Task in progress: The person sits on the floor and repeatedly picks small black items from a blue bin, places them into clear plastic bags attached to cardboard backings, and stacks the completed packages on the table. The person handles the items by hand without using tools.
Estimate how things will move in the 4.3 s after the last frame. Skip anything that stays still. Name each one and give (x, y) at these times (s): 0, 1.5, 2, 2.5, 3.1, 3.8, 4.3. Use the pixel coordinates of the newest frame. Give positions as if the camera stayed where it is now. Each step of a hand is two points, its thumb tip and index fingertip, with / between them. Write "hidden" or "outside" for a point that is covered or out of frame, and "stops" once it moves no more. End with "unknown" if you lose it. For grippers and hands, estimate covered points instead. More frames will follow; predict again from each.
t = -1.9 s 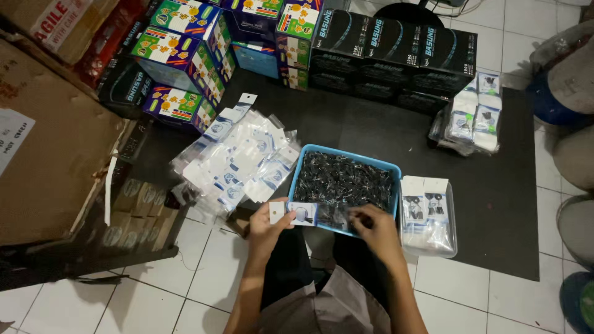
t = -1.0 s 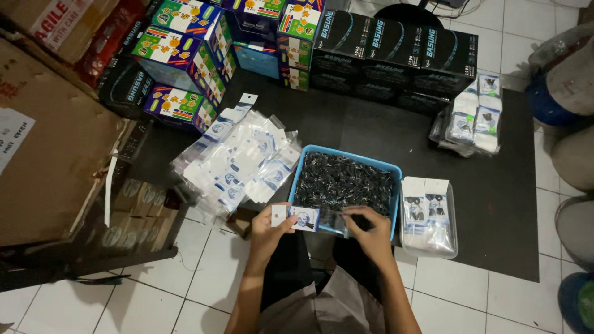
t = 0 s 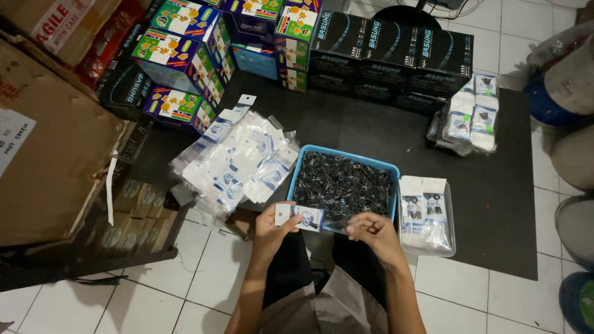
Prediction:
clear plastic bag with blue-white card: (309, 218) (311, 218) (317, 220) (322, 224) (324, 224) (326, 228) (329, 228)
small black ring-ended part: (345, 225) (349, 223) (342, 220) (335, 221) (330, 222) stops
left hand: (301, 215)/(295, 204) (301, 216)/(295, 205) (309, 218)/(302, 207) (315, 222)/(309, 210) (316, 221)/(314, 211) (319, 222)/(316, 219) (326, 224)/(321, 222)
right hand: (346, 230)/(348, 220) (357, 226)/(373, 217) (348, 225)/(362, 219) (343, 232)/(363, 220) (344, 232)/(360, 222) (337, 233)/(338, 221) (338, 229)/(340, 223)

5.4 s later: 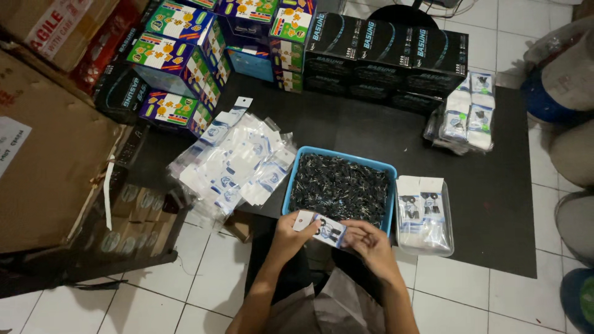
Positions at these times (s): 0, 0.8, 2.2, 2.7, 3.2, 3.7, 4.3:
clear plastic bag with blue-white card: (329, 231) (446, 213) (434, 212) stops
clear plastic bag with blue-white card: (267, 177) (267, 177) (272, 174) (274, 178) (269, 180) (309, 222) (324, 215)
small black ring-ended part: (330, 228) (452, 209) hidden hidden hidden hidden hidden
left hand: (318, 222)/(316, 220) (437, 218)/(440, 187) (272, 196)/(267, 182) (267, 199)/(257, 178) (256, 192)/(257, 179) (280, 219)/(291, 221) (304, 223)/(306, 214)
right hand: (346, 236)/(343, 225) (453, 231)/(455, 226) (351, 250)/(344, 242) (315, 248)/(310, 238) (318, 245)/(314, 236) (328, 245)/(338, 212) (354, 230)/(356, 228)

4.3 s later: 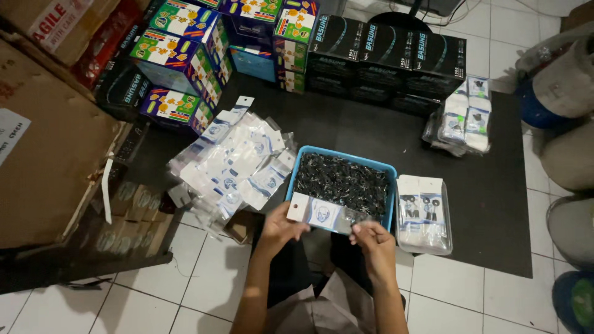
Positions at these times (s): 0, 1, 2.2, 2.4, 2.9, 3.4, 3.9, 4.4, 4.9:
clear plastic bag with blue-white card: (324, 214) (327, 227) (301, 214) (302, 214) (304, 215) (312, 219) (316, 222) (318, 221) (324, 224)
left hand: (306, 220)/(307, 211) (335, 245)/(340, 216) (316, 226)/(307, 201) (316, 227)/(308, 203) (316, 228)/(307, 202) (325, 235)/(318, 206) (330, 238)/(323, 206) (332, 240)/(327, 208) (336, 239)/(332, 208)
right hand: (355, 228)/(357, 227) (357, 236)/(341, 225) (340, 224)/(342, 220) (344, 220)/(344, 217) (351, 214)/(354, 211) (351, 225)/(354, 219) (353, 230)/(356, 219) (359, 227)/(358, 220) (352, 229)/(356, 223)

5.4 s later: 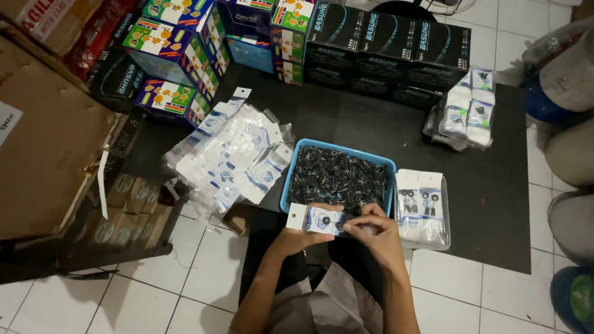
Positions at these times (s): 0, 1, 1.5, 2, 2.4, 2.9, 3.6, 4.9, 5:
clear plastic bag with blue-white card: (323, 221) (326, 222) (323, 221) (299, 210) (297, 213) (301, 213) (310, 223) (321, 221) (321, 221)
small black ring-ended part: (332, 223) (326, 228) (320, 228) (296, 217) (295, 220) (298, 220) (308, 229) hidden hidden
small black ring-ended part: hidden hidden hidden hidden hidden (356, 201) (345, 226) (337, 216) (334, 217)
left hand: (335, 238)/(334, 207) (339, 240)/(340, 210) (335, 242)/(334, 210) (313, 226)/(304, 197) (311, 226)/(302, 198) (316, 228)/(307, 201) (323, 239)/(319, 208) (325, 220)/(330, 209) (324, 221)/(330, 211)
right hand: (344, 228)/(347, 222) (337, 232)/(350, 205) (340, 232)/(346, 208) (338, 218)/(338, 212) (334, 215)/(338, 219) (351, 206)/(351, 201) (351, 232)/(353, 224) (350, 225)/(365, 224) (350, 226)/(361, 219)

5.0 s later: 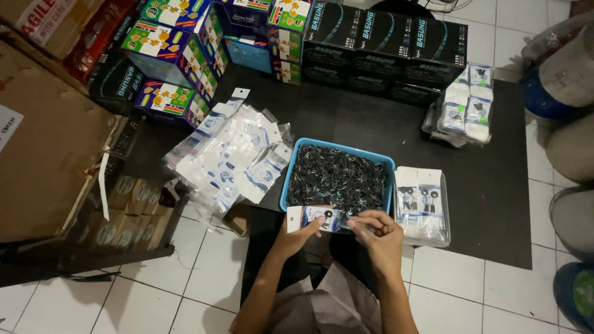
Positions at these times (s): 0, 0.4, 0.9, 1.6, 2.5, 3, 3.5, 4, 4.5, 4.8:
clear plastic bag with blue-white card: (321, 219) (322, 220) (320, 219) (324, 224) (329, 226) (336, 226) (416, 215) (431, 197) stops
left hand: (324, 219)/(330, 210) (326, 220)/(323, 226) (318, 223)/(314, 204) (322, 228)/(317, 209) (322, 211)/(324, 211) (329, 212)/(332, 212) (430, 215)/(428, 189) (425, 203)/(432, 180) (429, 201)/(425, 185) (405, 200)/(406, 177)
right hand: (350, 224)/(361, 217) (346, 223)/(364, 219) (345, 226)/(343, 215) (340, 230)/(342, 220) (339, 227)/(339, 218) (349, 229)/(349, 220) (419, 233)/(418, 226) (434, 202)/(439, 200) (433, 207)/(436, 201) (451, 214)/(446, 207)

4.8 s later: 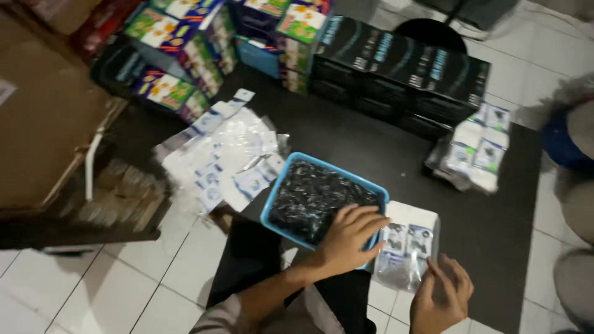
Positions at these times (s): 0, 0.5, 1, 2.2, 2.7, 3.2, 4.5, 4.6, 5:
clear plastic bag with blue-white card: (252, 181) (250, 187) (251, 189) (288, 236) (292, 240) (295, 241) (282, 240) stops
left hand: (384, 242)/(390, 218) (251, 201)/(238, 176) (244, 205)/(234, 177) (273, 247)/(281, 222) (279, 251)/(287, 227) (282, 250)/(292, 227) (280, 254)/(284, 229) stops
right hand: (432, 267)/(427, 258) (329, 239)/(324, 233) (312, 236)/(305, 230) (328, 237)/(321, 241) (321, 247)/(312, 241) (325, 251)/(315, 243) (337, 241)/(337, 232) (328, 240)/(336, 226) (331, 241)/(335, 235)

